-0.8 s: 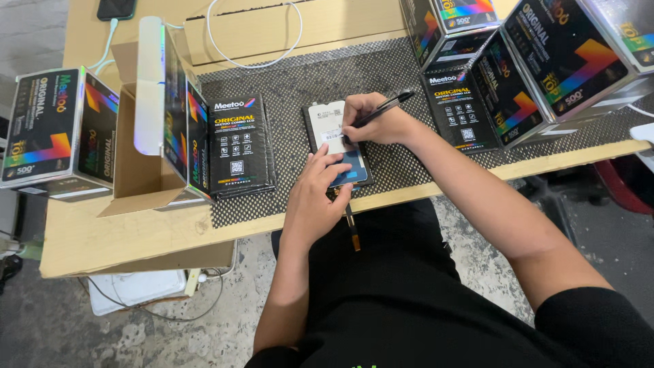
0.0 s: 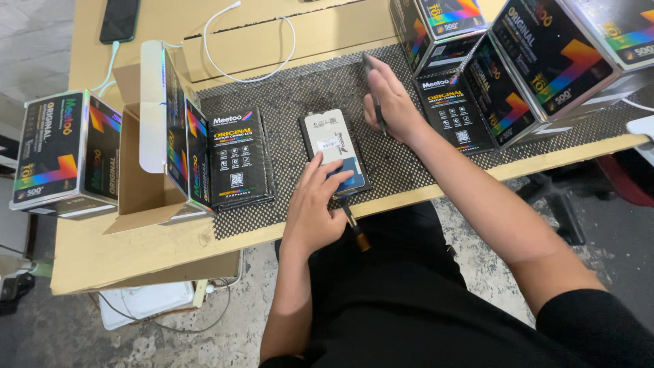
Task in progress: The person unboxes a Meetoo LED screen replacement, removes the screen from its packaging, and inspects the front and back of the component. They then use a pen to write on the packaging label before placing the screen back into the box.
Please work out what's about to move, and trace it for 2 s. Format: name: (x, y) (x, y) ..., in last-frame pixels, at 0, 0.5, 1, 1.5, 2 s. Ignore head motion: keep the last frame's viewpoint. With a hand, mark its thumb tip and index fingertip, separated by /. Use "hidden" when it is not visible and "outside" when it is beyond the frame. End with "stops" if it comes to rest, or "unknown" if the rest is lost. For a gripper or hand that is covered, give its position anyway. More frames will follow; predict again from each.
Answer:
black pen: (374, 94) (376, 90) (390, 102) (402, 104) (409, 114)
left hand: (334, 209)/(352, 174) (338, 182)/(328, 152) (331, 175)/(312, 146) (327, 175)/(309, 149) (329, 177)/(311, 155)
right hand: (373, 72)/(362, 57) (371, 106)/(363, 61) (382, 115)/(372, 91) (396, 137)/(398, 123) (356, 182)/(352, 155)

